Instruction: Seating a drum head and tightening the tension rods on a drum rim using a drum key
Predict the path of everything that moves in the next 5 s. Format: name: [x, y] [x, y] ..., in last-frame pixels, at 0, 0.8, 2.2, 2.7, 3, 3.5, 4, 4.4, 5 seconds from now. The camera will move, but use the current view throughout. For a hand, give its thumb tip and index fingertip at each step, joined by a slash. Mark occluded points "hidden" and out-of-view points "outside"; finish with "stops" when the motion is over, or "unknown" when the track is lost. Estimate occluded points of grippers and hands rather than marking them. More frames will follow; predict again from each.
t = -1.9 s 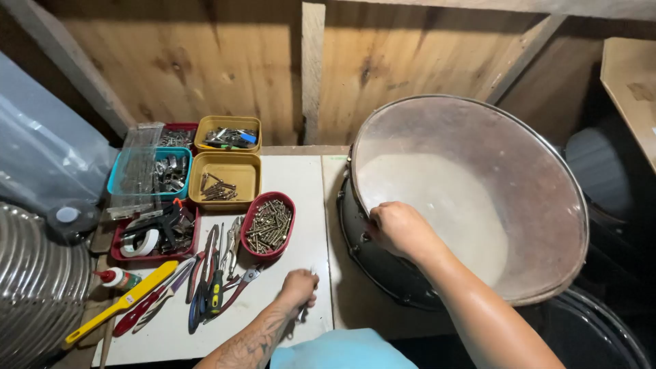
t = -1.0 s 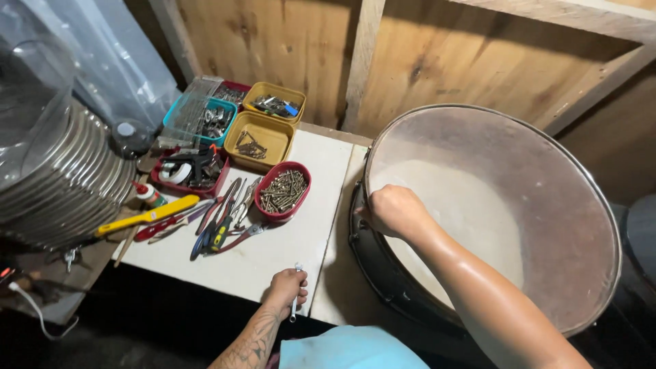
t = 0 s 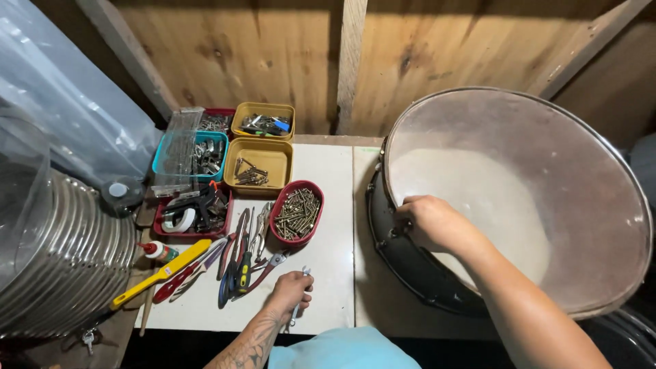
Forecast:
small silver wrench: [299, 297] [301, 300] [278, 316] [280, 318] [282, 316] [283, 311] [311, 279] [319, 255] [336, 226]
black drum with clear head: [515, 203] [515, 203] [515, 203] [515, 203] [515, 203] [511, 204] [506, 210] [482, 213] [478, 212]
metal tension rod: [381, 156] [381, 156] [381, 156] [381, 156] [381, 156] [381, 156] [381, 156] [381, 156] [351, 225]
metal tension rod: [400, 225] [396, 228] [395, 223] [398, 209] [396, 229] hidden hidden hidden hidden
left hand: [310, 280]/[312, 285] [311, 284]/[313, 285] [286, 298]/[289, 296] [289, 299]/[292, 298] [291, 299]/[294, 297] [287, 293]/[293, 288] [310, 287]/[317, 276] [321, 260]/[321, 250] [333, 227]/[338, 222]
right hand: [418, 228]/[402, 228] [392, 229]/[410, 214] [406, 219]/[404, 224] [408, 215]/[402, 211] [354, 197]/[351, 192] [391, 239]/[404, 204] [398, 250]/[396, 217] [417, 295]/[397, 266] [394, 300]/[396, 264]

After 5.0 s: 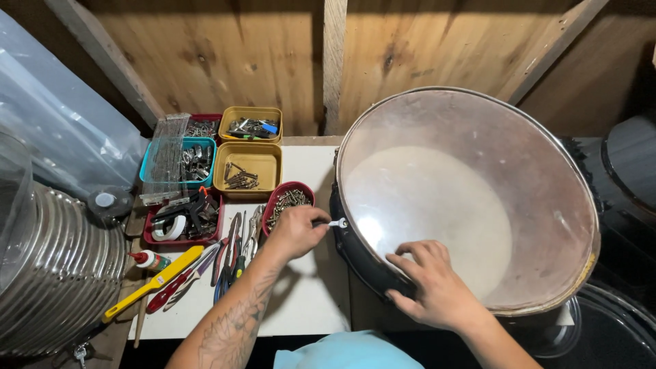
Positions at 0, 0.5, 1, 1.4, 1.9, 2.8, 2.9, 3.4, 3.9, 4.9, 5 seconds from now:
small silver wrench: [328, 224] [329, 227] [336, 237] [349, 246] [332, 237] [348, 242] [349, 242] [336, 235] stops
left hand: [325, 225]/[329, 221] [328, 228]/[330, 220] [336, 242]/[336, 241] [351, 252]/[350, 246] [332, 240]/[332, 234] [349, 244]/[351, 245] [350, 244]/[354, 246] [337, 236]/[337, 234] [337, 234]/[338, 243] [338, 237]/[341, 238] [337, 236]/[337, 236]
right hand: [389, 293]/[388, 257] [377, 266]/[359, 236] [367, 260]/[363, 237] [377, 264]/[368, 240] [377, 261]/[371, 241] [374, 265]/[365, 244] [375, 266]/[367, 244] [376, 261]/[367, 246] stops

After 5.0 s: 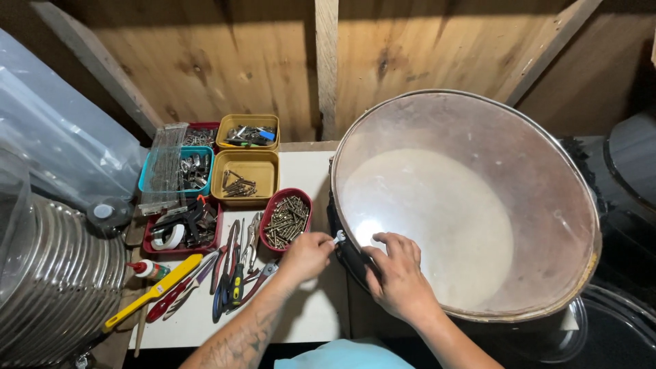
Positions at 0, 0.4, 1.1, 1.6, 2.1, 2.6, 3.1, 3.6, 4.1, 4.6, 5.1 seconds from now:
small silver wrench: [333, 241] [333, 241] [335, 239] [337, 238] [341, 241] [338, 232] [350, 234] [343, 239] [338, 235] [332, 232] [337, 227]
black drum with clear head: [465, 206] [463, 204] [465, 204] [466, 205] [468, 206] [463, 209] [417, 195] [419, 195] [463, 208] [468, 205] [467, 202]
left hand: [333, 242]/[334, 242] [333, 241]/[335, 247] [332, 240]/[333, 239] [335, 238]/[339, 246] [339, 243]/[342, 241] [335, 232]/[342, 233] [348, 237]/[352, 239] [339, 242]/[343, 237] [337, 235]/[340, 233] [330, 231]/[336, 230] [335, 226]/[340, 223]
right hand: [369, 268]/[365, 251] [370, 268]/[362, 250] [369, 266]/[365, 249] [369, 267]/[364, 249] [372, 267]/[365, 248] [360, 259]/[353, 232] [363, 253]/[350, 233] [370, 248]/[362, 228] [384, 262]/[389, 241] [382, 266]/[390, 248] [380, 267]/[388, 246]

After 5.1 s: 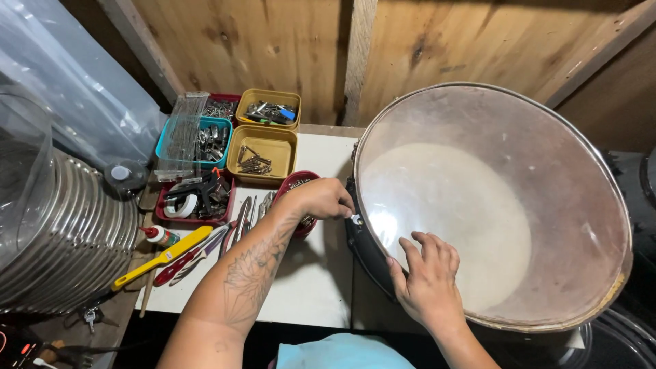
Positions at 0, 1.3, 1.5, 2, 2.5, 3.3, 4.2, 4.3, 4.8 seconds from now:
small silver wrench: [351, 216] [353, 232] [346, 225] [351, 217] [350, 227] [356, 232] [349, 218] [348, 220] [348, 227]
left hand: [349, 215]/[354, 213] [353, 236]/[353, 228] [347, 228]/[349, 222] [352, 214]/[356, 215] [351, 227]/[351, 224] [356, 234]/[356, 230] [350, 216]/[355, 216] [348, 219]/[352, 218] [350, 227]/[349, 228]

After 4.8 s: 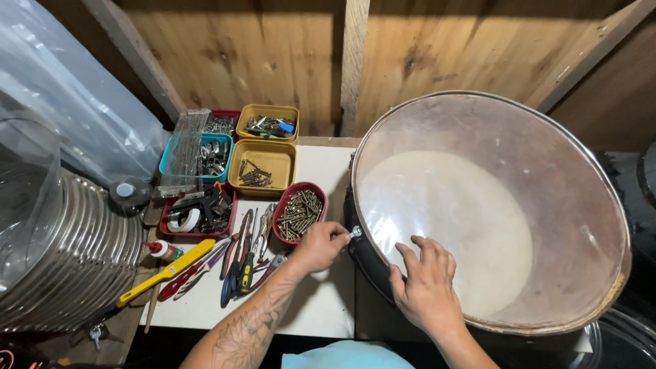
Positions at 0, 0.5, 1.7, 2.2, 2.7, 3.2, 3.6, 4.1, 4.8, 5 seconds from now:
small silver wrench: [347, 236] [357, 239] [352, 239] [348, 230] [332, 245] [362, 265] [336, 241] [336, 252] [340, 239] [340, 237]
left hand: [349, 235]/[348, 237] [357, 241]/[360, 240] [352, 239]/[354, 241] [349, 231]/[348, 231] [335, 245]/[335, 243] [368, 259]/[364, 266] [335, 243]/[336, 243] [345, 248]/[344, 251] [341, 239]/[339, 240] [343, 239]/[339, 241]

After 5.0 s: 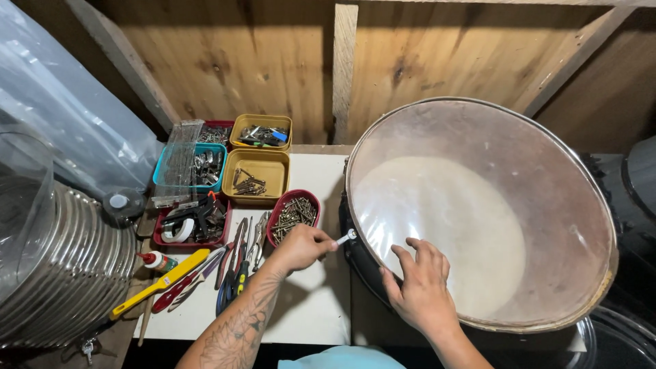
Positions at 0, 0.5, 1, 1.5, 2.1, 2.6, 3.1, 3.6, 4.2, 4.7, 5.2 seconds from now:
small silver wrench: [335, 243] [355, 269] [334, 240] [363, 269] [339, 242] [354, 271] [339, 235] [341, 225] [342, 225] [340, 240] [355, 257]
left hand: [338, 245]/[334, 247] [364, 258]/[361, 269] [334, 238]/[331, 239] [369, 255]/[362, 262] [343, 242]/[340, 245] [361, 253]/[363, 265] [343, 232]/[338, 232] [345, 223]/[344, 220] [346, 221]/[344, 219] [338, 241]/[338, 242] [354, 248]/[359, 254]

